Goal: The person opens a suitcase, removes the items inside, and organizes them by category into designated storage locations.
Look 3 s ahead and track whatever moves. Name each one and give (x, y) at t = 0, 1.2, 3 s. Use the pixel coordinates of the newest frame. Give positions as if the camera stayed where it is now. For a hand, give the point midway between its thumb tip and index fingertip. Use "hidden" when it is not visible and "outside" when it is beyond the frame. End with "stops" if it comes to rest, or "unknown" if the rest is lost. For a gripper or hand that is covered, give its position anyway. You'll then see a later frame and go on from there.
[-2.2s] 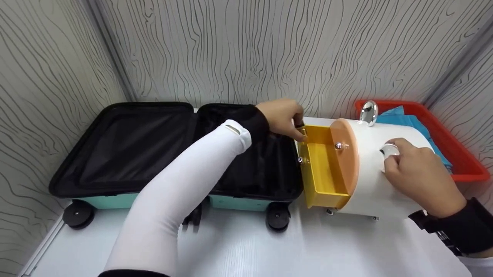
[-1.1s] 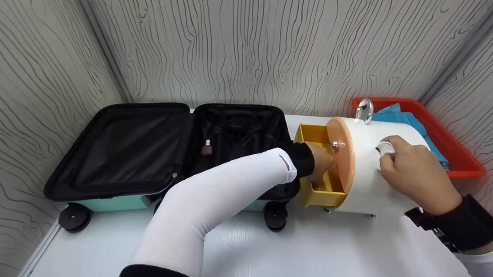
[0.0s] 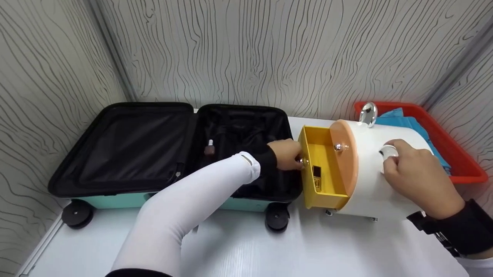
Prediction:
yellow drawer: (323, 168) (334, 170) (338, 174)
left hand: (305, 173) (333, 177) (320, 190)
right hand: (395, 160) (395, 161) (411, 167)

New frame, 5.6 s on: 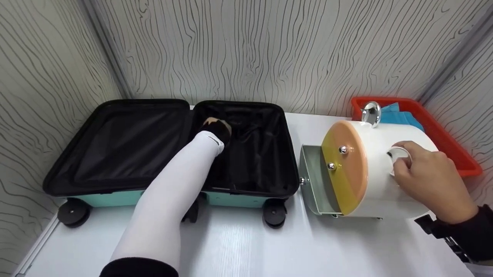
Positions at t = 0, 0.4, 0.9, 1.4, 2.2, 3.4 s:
left hand: (230, 143) (285, 146) (323, 182) (324, 196) (320, 190) (315, 219)

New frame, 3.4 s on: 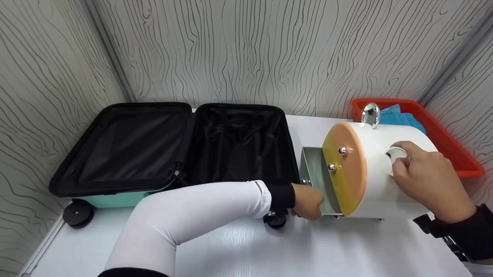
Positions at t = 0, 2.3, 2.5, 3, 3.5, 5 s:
round white drawer organizer: (375, 171) (370, 171) (363, 169) (351, 161) (346, 149) hidden
left hand: (316, 219) (335, 209) (334, 212) (322, 186) (314, 140) unknown
right hand: (403, 161) (398, 160) (393, 159) (384, 152) (384, 136) unknown

